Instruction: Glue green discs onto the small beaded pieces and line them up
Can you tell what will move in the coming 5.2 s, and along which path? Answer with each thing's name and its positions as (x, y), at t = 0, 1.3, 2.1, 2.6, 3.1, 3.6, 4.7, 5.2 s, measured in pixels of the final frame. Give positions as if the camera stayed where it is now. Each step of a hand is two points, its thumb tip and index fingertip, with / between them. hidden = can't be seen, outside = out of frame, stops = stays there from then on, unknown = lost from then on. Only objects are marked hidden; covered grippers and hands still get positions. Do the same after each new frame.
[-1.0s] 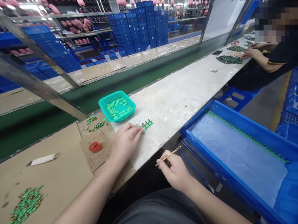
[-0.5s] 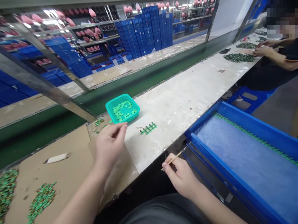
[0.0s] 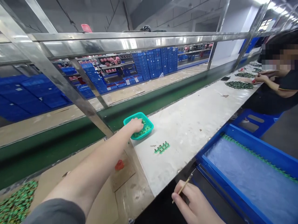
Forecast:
thin wooden glue applicator stick: (183, 187) (181, 181) (182, 187) (189, 183) (155, 162) (160, 159) (153, 163) (151, 167)
handful of green discs: (138, 129) hidden hidden (146, 158) stops
small green disc: hidden hidden hidden hidden hidden hidden (139, 187) (128, 199)
left hand: (145, 124)/(142, 119) (148, 142)/(146, 136) (152, 155)/(151, 148) (145, 153)/(144, 148) (144, 165)/(143, 160) (145, 170)/(149, 166) (135, 192)/(136, 190) (124, 207)/(127, 200)
right hand: (173, 191)/(177, 202) (173, 185)/(176, 196) (172, 193)/(176, 205) (177, 186)/(177, 201) (157, 167)/(154, 166) (159, 161)/(155, 161) (154, 172)/(151, 167) (151, 179)/(148, 170)

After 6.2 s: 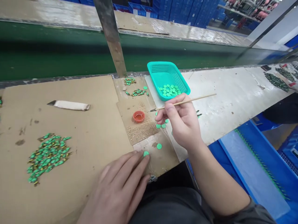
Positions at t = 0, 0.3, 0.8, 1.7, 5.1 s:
thin wooden glue applicator stick: (183, 102) (166, 97) (169, 102) (171, 100) (178, 153)
small green disc: (146, 154) (146, 154) (146, 154) (146, 154) (152, 152)
left hand: (143, 177)/(150, 158) (126, 184)/(136, 165) (116, 170)/(124, 157) (138, 167)/(145, 157) (139, 183)/(151, 164)
right hand: (165, 100)/(168, 106) (150, 96)/(153, 104) (153, 102)/(154, 110) (147, 106)/(151, 110) (154, 149)/(154, 155)

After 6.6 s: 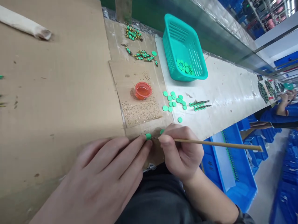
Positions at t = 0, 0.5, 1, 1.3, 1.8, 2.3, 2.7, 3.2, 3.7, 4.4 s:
thin wooden glue applicator stick: (210, 143) (196, 142) (212, 137) (216, 150) (180, 166) (187, 186) (204, 187) (193, 211) (210, 209) (219, 141)
small green disc: (148, 136) (148, 136) (148, 136) (147, 138) (149, 147) stops
small green and gold beaded piece: hidden hidden hidden hidden hidden hidden hidden hidden outside (154, 146)
left hand: (133, 171)/(150, 151) (137, 170)/(149, 146) (137, 170)/(152, 148) (138, 164)/(152, 147) (139, 175)/(149, 162) unknown
right hand: (160, 139)/(163, 149) (154, 139)/(159, 151) (171, 133)/(170, 143) (178, 134)/(170, 133) (156, 149)/(146, 156) (157, 170)/(160, 165) (181, 175)/(178, 172) unknown

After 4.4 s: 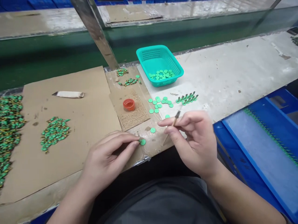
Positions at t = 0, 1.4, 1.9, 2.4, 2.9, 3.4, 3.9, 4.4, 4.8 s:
thin wooden glue applicator stick: (173, 124) (181, 125) (169, 132) (165, 135) (160, 138) (171, 126) (162, 122) (150, 114) (191, 134)
small green disc: (143, 142) (143, 142) (145, 143) (146, 144) (146, 143) (147, 142) (145, 143) (140, 148) (134, 153)
small green and gold beaded piece: (139, 141) (144, 143) (144, 144) (144, 143) (144, 143) (144, 143) (145, 142) (138, 145) (130, 147)
left hand: (136, 143)/(140, 143) (143, 144)/(143, 143) (141, 141)/(145, 141) (141, 143)/(146, 143) (140, 143)/(145, 142) (142, 144)/(145, 143) (142, 143)/(145, 142) (142, 143)/(145, 143) (131, 144)/(130, 146)
right hand: (169, 128)/(171, 124) (158, 141)/(160, 144) (140, 146)/(149, 151) (137, 148)/(149, 152) (137, 147)/(143, 153) (145, 138)/(151, 144) (137, 141)/(145, 142) (137, 134)/(146, 140) (162, 139)/(171, 150)

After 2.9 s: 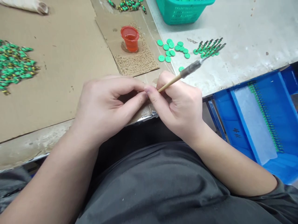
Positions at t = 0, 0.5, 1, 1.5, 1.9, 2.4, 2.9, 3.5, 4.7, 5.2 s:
thin wooden glue applicator stick: (181, 76) (198, 61) (187, 50) (167, 38) (231, 69) (212, 84) (212, 78) (201, 69) (199, 75) (187, 63)
small green disc: (152, 96) (152, 95) (152, 93) (146, 96) (140, 98) (149, 101) (158, 93) stops
small green and gold beaded piece: (150, 93) (150, 93) (152, 91) (144, 89) (135, 87) (146, 90) (158, 90) (156, 94) stops
left hand: (145, 91)/(152, 93) (148, 92)/(151, 94) (148, 91)/(151, 92) (148, 92)/(151, 94) (138, 80)/(134, 87) (146, 78)/(145, 90) (153, 97)/(160, 89) (153, 95)/(156, 96) (153, 94)/(153, 100) (152, 94)/(154, 100)
right hand: (146, 85)/(151, 100) (158, 76)/(161, 92) (148, 75)/(154, 88) (145, 69)/(154, 87) (184, 78)/(191, 97) (182, 85)/(184, 102) (180, 84)/(184, 97) (167, 80)/(171, 97) (160, 85)/(168, 101) (158, 78)/(167, 95)

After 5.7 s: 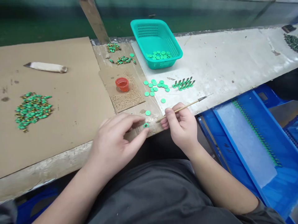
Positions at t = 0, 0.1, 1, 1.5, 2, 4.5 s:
thin wooden glue applicator stick: (184, 107) (185, 107) (195, 121) (206, 121) (201, 110) (147, 108)
small green disc: (146, 126) (149, 122) (181, 88) (185, 84) (186, 85) hidden
small green disc: (148, 113) (148, 113) hidden hidden hidden (136, 121)
small green and gold beaded piece: (146, 124) (149, 121) (182, 84) (186, 79) (187, 80) hidden
left hand: (144, 127)/(145, 125) (146, 124)/(144, 126) (178, 85)/(175, 89) (178, 78)/(174, 81) (145, 112)/(142, 114) (125, 150)/(135, 132)
right hand: (164, 107)/(169, 118) (164, 107)/(168, 118) (185, 118)/(182, 130) (195, 119)/(191, 131) (201, 119)/(189, 107) (127, 110)/(127, 120)

